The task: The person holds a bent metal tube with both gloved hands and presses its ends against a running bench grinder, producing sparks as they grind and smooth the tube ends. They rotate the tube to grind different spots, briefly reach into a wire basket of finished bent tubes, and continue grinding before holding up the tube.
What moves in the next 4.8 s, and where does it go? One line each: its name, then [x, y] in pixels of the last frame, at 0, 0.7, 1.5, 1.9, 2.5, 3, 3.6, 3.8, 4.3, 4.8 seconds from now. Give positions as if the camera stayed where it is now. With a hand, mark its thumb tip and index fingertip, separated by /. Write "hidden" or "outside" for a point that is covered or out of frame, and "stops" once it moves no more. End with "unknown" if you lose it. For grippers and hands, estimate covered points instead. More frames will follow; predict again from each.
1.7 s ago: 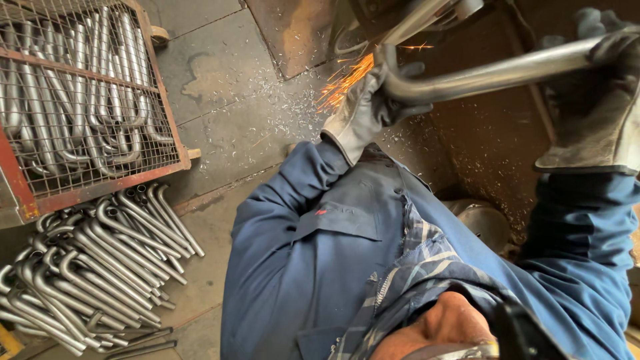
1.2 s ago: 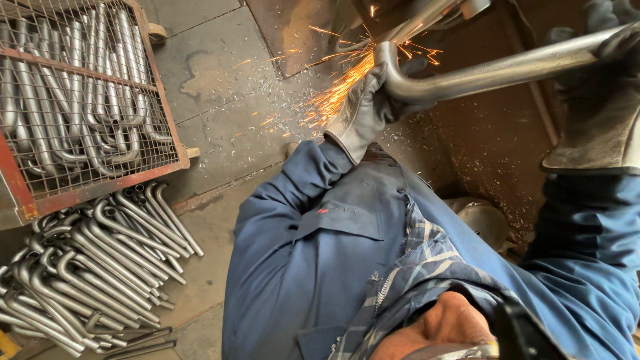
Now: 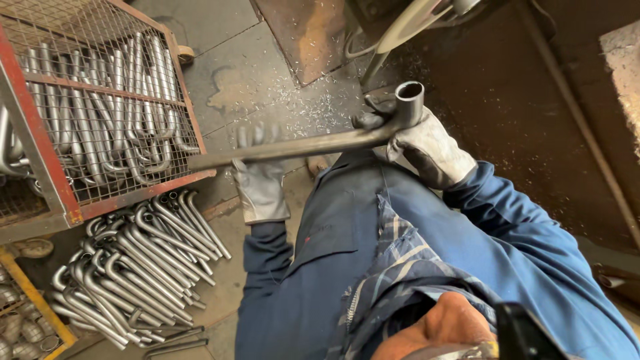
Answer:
bent steel tube: [325, 145] [323, 112] [333, 110] [341, 113] [339, 120] [330, 120] [315, 106] [320, 115] [320, 123] [314, 121]
left hand: [252, 153]/[263, 132] [239, 107]/[252, 96] [244, 114]/[265, 104] [253, 119]/[273, 110] [252, 137]/[270, 127] [241, 137]/[261, 126] [220, 113]/[241, 104] [224, 129]/[247, 117] [226, 144]/[254, 132] [212, 148]/[242, 129]
right hand: [399, 138]/[380, 100] [411, 76]/[402, 73] [419, 60]/[412, 63] [429, 63]/[418, 60] [433, 53]/[423, 54] [435, 39]/[416, 48] [434, 51]/[418, 52] [436, 41]/[419, 49] [427, 48]/[404, 53] [423, 40]/[407, 34]

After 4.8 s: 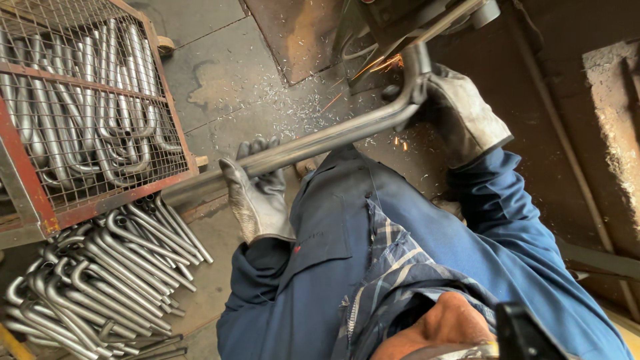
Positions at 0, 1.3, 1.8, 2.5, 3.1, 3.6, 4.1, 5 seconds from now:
bent steel tube: [315, 144] [274, 138] [240, 153] [238, 157] [224, 134] [265, 124] [305, 152] [301, 150]
left hand: [220, 165]/[245, 145] [172, 144]/[194, 121] [135, 173]/[125, 144] [134, 169]/[133, 146] [151, 132]/[148, 110] [172, 117]/[176, 94] [238, 173]/[246, 145] [226, 171]/[239, 142]
right hand: [411, 83]/[397, 76] [375, 109]/[373, 80] [365, 146]/[366, 137] [385, 116]/[370, 84] [382, 162]/[370, 130] [369, 132]/[349, 85] [399, 90]/[384, 97] [394, 84]/[375, 91]

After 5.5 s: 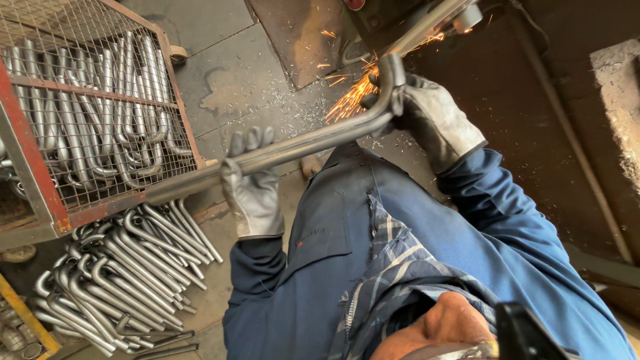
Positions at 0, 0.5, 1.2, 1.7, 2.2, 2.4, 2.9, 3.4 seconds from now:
bent steel tube: [298, 147] [238, 84] [276, 57] [268, 120] [287, 147] [295, 141] [295, 139] [262, 153]
left hand: [228, 162]/[238, 138] [195, 87]/[197, 32] outside [197, 110]/[221, 93] [214, 168]/[226, 135] [222, 159]/[238, 132] [220, 153]/[238, 127] [196, 180]/[197, 142]
right hand: [390, 85]/[377, 89] [373, 123]/[363, 127] [377, 125]/[367, 132] [386, 107]/[374, 118] [396, 65]/[379, 80] [407, 90]/[396, 91] [408, 69]/[391, 87] [373, 108]/[350, 68]

